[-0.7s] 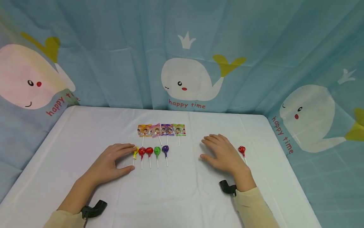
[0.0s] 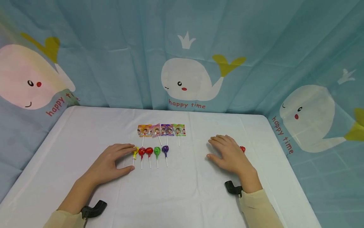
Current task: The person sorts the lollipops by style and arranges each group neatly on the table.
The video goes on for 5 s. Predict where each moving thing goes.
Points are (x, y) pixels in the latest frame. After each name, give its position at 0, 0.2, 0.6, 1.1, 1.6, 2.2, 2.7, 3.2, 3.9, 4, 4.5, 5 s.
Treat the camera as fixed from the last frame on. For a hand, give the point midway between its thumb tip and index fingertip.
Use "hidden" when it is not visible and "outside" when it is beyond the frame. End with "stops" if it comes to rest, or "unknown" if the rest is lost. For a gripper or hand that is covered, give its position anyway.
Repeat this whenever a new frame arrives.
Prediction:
red round lollipop: (243, 149) (243, 149) (243, 149) (243, 149) (243, 149) (243, 149) (243, 152) (242, 152) (242, 152) (241, 152) (237, 150) (229, 148)
right hand: (205, 150) (207, 150) (212, 150) (219, 150) (225, 150) (232, 151) (237, 152) (238, 154) (237, 155) (237, 155) (233, 153) (224, 152)

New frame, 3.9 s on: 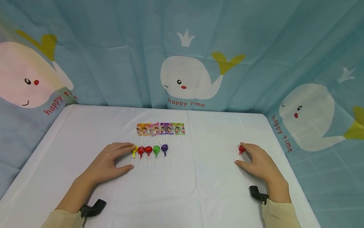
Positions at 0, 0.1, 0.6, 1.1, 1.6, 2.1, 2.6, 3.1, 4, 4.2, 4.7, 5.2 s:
red round lollipop: (241, 151) (241, 151) (237, 149) (229, 147) (220, 145) (212, 144) (206, 143) (200, 141) (186, 144) (182, 145) (175, 149) (173, 150)
right hand: (236, 154) (236, 154) (232, 152) (224, 150) (215, 149) (207, 148) (201, 146) (194, 146) (180, 148) (176, 149) (169, 154) (167, 155)

